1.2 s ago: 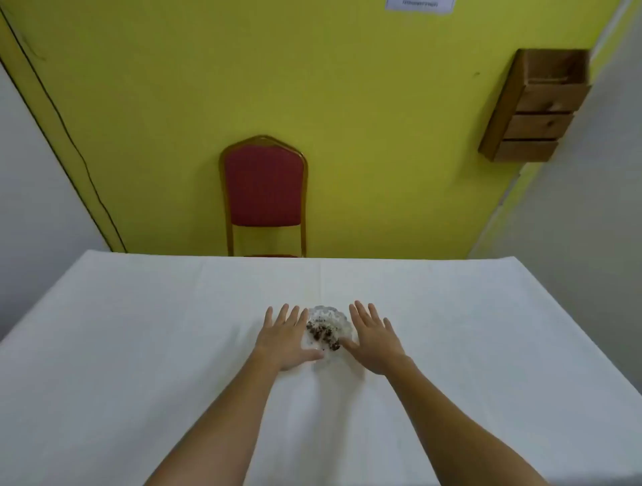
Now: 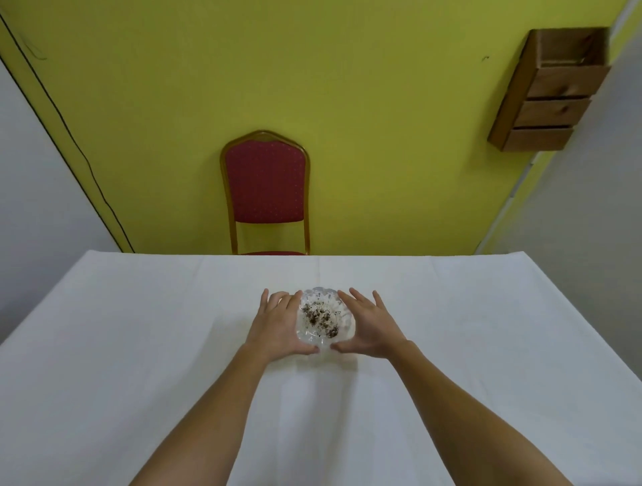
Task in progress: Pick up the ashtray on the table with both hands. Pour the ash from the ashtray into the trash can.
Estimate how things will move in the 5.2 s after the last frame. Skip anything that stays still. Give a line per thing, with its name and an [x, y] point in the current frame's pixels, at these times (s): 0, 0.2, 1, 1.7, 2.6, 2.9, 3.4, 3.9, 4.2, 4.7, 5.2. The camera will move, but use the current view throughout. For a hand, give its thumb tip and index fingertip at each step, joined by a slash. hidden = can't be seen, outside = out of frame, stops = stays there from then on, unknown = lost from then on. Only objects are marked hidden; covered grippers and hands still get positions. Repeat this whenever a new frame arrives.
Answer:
clear glass ashtray: [324, 317] [328, 308] [470, 350] outside outside outside outside outside outside outside outside
left hand: [323, 346]/[299, 286] [325, 341]/[303, 272] [449, 388]/[441, 289] outside outside outside outside outside outside outside outside
right hand: [329, 343]/[339, 286] [333, 338]/[348, 275] [466, 390]/[509, 309] outside outside outside outside outside outside outside outside

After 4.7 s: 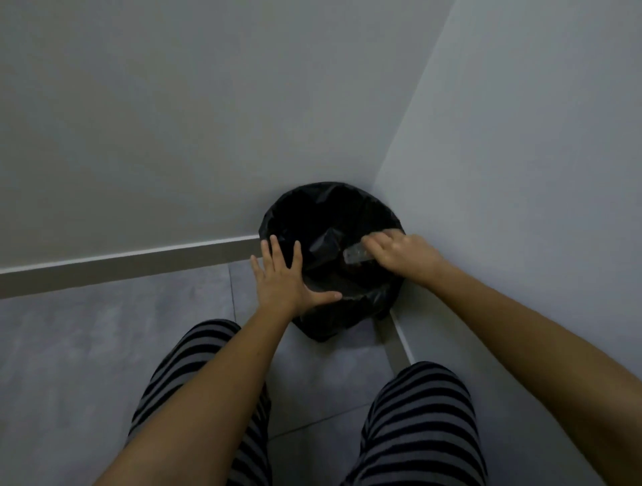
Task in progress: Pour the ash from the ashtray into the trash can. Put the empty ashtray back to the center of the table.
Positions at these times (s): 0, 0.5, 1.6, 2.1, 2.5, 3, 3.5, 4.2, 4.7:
clear glass ashtray: [361, 253] [363, 264] [370, 275] [379, 209] outside hidden hidden hidden hidden
left hand: [340, 295]/[295, 238] [342, 293]/[293, 239] [347, 294]/[294, 242] [361, 260]/[317, 191] outside unknown
right hand: [380, 245]/[371, 237] [380, 256]/[370, 256] [391, 260]/[385, 260] [398, 200]/[393, 199] outside unknown

